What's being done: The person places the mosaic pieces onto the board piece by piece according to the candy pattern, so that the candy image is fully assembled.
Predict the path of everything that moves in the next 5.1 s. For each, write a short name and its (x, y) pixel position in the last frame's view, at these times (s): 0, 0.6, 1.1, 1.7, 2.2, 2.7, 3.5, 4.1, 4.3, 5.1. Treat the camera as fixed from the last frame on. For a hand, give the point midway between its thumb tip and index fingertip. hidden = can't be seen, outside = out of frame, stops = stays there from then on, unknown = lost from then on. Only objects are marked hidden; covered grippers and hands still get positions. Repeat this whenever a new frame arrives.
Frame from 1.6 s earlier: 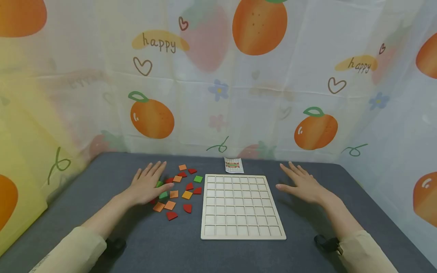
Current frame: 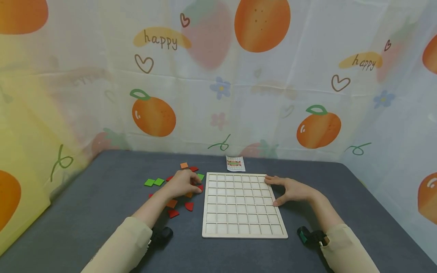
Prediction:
red quarter-circle mosaic piece: (200, 189) (200, 187) (203, 183) (212, 183) (212, 189) stops
left hand: (198, 187) (197, 187) (201, 182) (209, 180) (211, 185) (211, 188) (212, 189) (210, 182) (204, 176) (180, 171)

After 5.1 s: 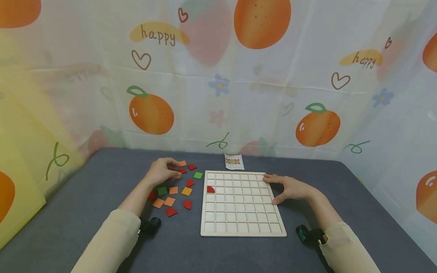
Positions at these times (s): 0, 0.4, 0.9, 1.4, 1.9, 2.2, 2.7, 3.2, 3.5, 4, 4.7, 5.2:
orange square mosaic piece: (178, 176) (178, 176) (177, 175) (178, 175) (188, 173) (196, 178) (206, 183) (210, 192) (211, 196) stops
left hand: (178, 169) (175, 174) (175, 174) (176, 171) (186, 169) (194, 174) (204, 181) (207, 188) (208, 192) (208, 193) (208, 194) (198, 190)

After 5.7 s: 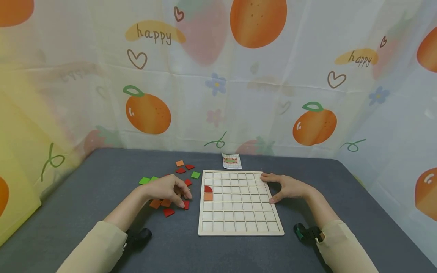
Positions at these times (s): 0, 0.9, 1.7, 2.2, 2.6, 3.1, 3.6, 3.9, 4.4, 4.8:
red quarter-circle mosaic piece: (186, 205) (186, 204) (187, 204) (195, 197) (204, 197) (209, 199) (208, 203) stops
left hand: (184, 202) (184, 205) (184, 202) (192, 196) (200, 194) (208, 197) (208, 199) (208, 200) stops

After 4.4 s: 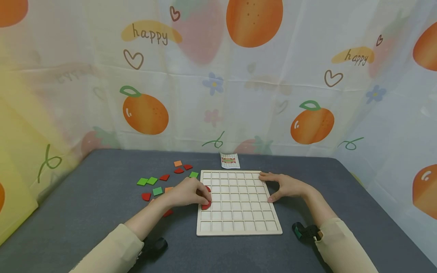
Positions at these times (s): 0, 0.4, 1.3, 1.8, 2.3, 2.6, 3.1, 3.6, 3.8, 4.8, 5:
red quarter-circle mosaic piece: (164, 177) (164, 177) (164, 177) (164, 177) (167, 177) (166, 176) (169, 175) (180, 177) (186, 178) (209, 194) (213, 198)
left hand: (206, 202) (205, 203) (174, 171) (165, 172) (166, 176) (166, 176) (169, 171) (180, 174) (185, 175) (207, 193) (210, 196)

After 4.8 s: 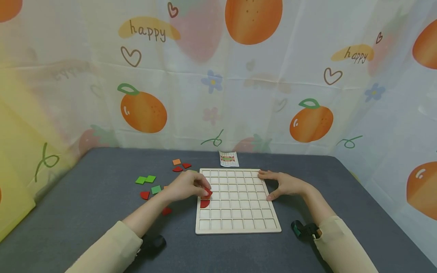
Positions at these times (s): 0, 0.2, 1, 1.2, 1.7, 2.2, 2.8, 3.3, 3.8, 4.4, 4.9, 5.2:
red quarter-circle mosaic piece: (208, 193) (212, 196) (214, 203) stops
left hand: (206, 192) (209, 195) (212, 202) (213, 202) (213, 203) (214, 203) (214, 202) (214, 200) (181, 174) (150, 175) stops

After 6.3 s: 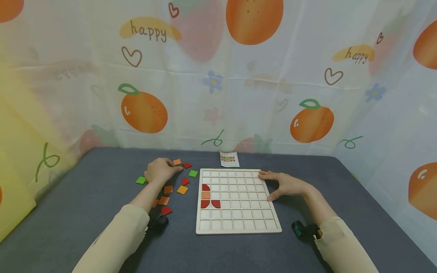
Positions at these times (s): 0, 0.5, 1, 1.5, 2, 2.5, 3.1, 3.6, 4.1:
red quarter-circle mosaic piece: (179, 169) (178, 168) (187, 165) (206, 174) (212, 183) (214, 187) stops
left hand: (174, 168) (175, 168) (187, 164) (204, 170) (211, 178) (214, 180) (216, 184) (216, 184) (205, 174)

